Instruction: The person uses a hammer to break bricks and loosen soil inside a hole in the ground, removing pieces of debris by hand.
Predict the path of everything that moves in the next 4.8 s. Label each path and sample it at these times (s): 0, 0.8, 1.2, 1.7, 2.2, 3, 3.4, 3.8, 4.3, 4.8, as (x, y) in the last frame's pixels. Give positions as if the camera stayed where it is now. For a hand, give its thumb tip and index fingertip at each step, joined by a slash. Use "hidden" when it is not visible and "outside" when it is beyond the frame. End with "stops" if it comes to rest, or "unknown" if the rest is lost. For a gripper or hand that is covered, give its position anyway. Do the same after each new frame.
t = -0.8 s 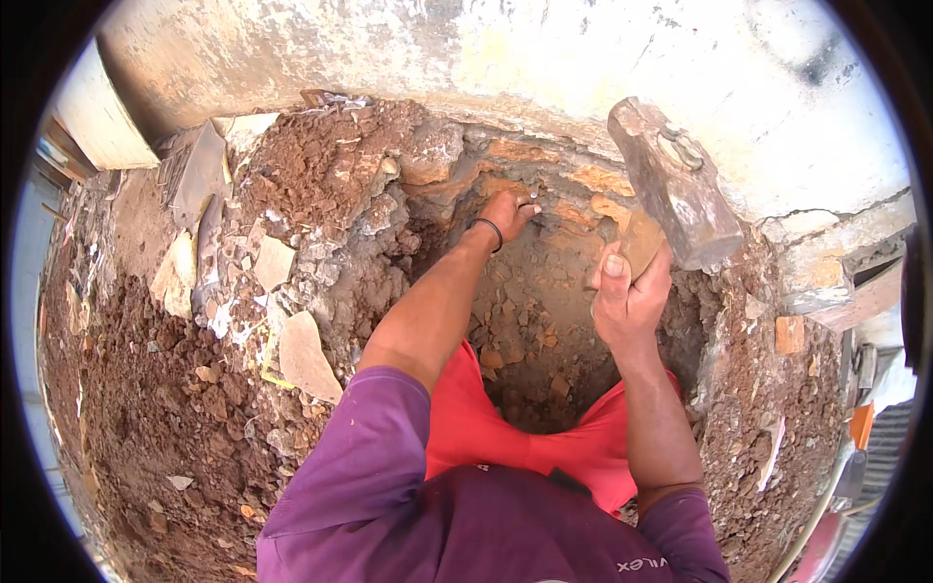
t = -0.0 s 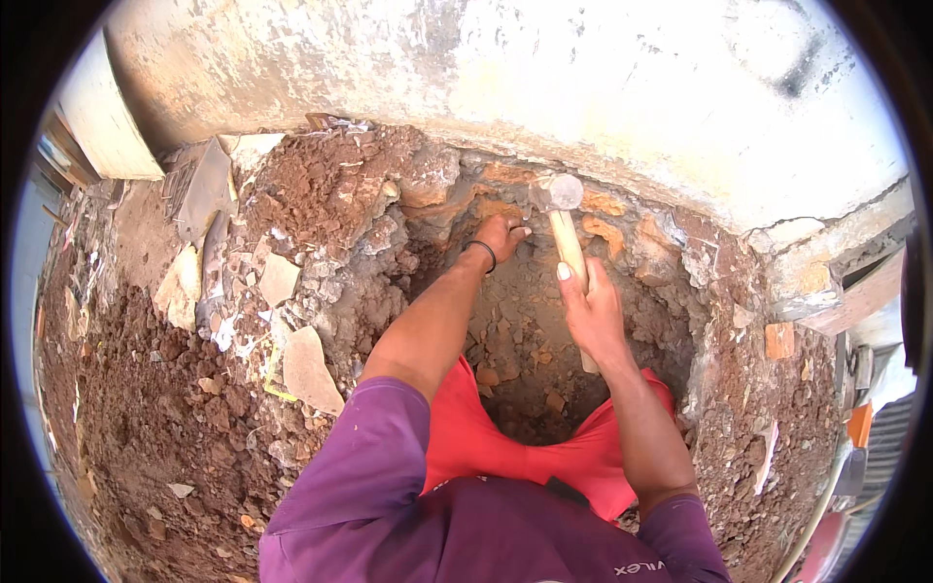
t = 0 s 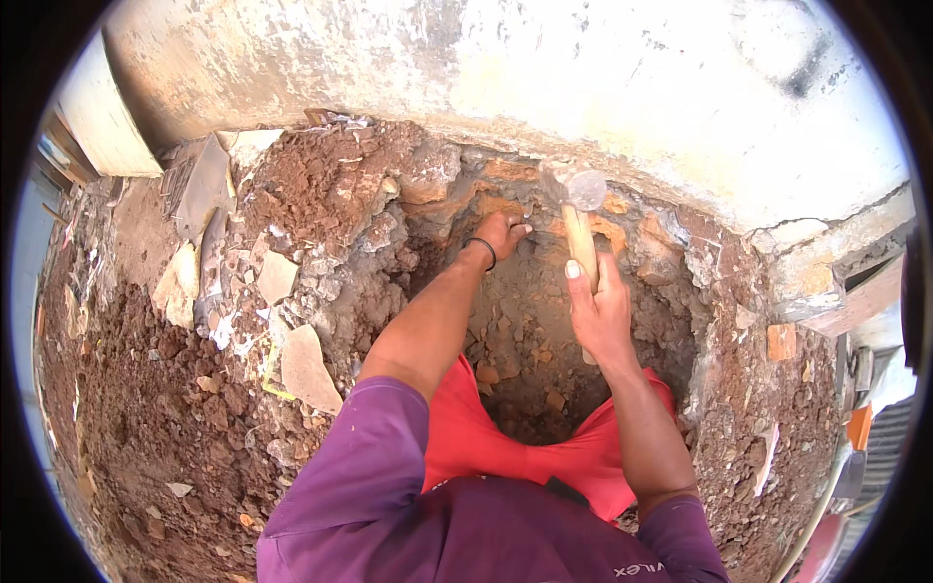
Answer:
hammer with wooden handle: (580, 240) (554, 256) (563, 267) (598, 332) (600, 324) (602, 322) (597, 318) (606, 292) (613, 274) (579, 272)
thin metal chisel: (519, 222) (511, 225) (514, 230) (505, 245) (495, 260) (501, 235) (516, 229) (537, 237) stops
left hand: (527, 226)/(522, 227) (528, 230)/(523, 231) (523, 234)/(519, 227) (521, 317)/(515, 313) (502, 256)/(498, 254) (526, 237)/(524, 246) (530, 238)/(525, 240) (540, 245)/(535, 247) (541, 241)/(536, 244) (540, 254)/(534, 250)
right hand: (562, 267)/(576, 269) (557, 266)/(569, 267) (557, 271)/(568, 275) (594, 327)/(587, 344) (602, 325)/(590, 343) (600, 326)/(592, 345) (592, 326)/(590, 341) (588, 310)/(600, 292) (585, 283)/(596, 281) (569, 282)/(580, 289)

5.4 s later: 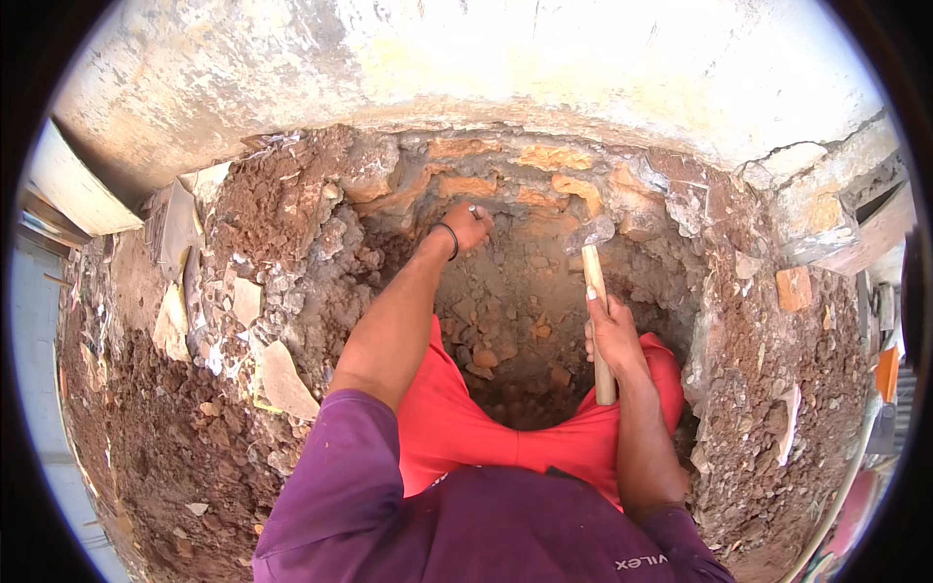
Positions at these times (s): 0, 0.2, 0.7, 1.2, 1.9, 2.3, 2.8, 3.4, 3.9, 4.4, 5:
hammer with wooden handle: (596, 289) (579, 285) (606, 285) (586, 298) (539, 319) (541, 320) (549, 304) (548, 283) (557, 312) (529, 310) (536, 313)
thin metal chisel: (475, 213) (482, 231) (537, 270) (522, 261) (569, 449) (572, 374) (463, 218) (438, 546) (479, 352) (362, 168) (336, 132)
left hand: (485, 223)/(483, 234) (492, 229)/(489, 242) (537, 269)/(530, 276) (536, 244)/(545, 265) (587, 509)/(558, 547) (576, 378)/(603, 400) (463, 174)/(480, 197) outside/(629, 499) (457, 481)/(586, 363) (356, 109)/(365, 120) (307, 117)/(320, 109)
right hand: (586, 288)/(585, 309) (573, 288)/(574, 308) (601, 282)/(598, 303) (577, 290)/(577, 307) (521, 312)/(525, 327) (530, 310)/(532, 327) (543, 282)/(534, 299) (548, 284)/(539, 303) (537, 289)/(532, 307) (519, 292)/(513, 310) (526, 296)/(522, 313)

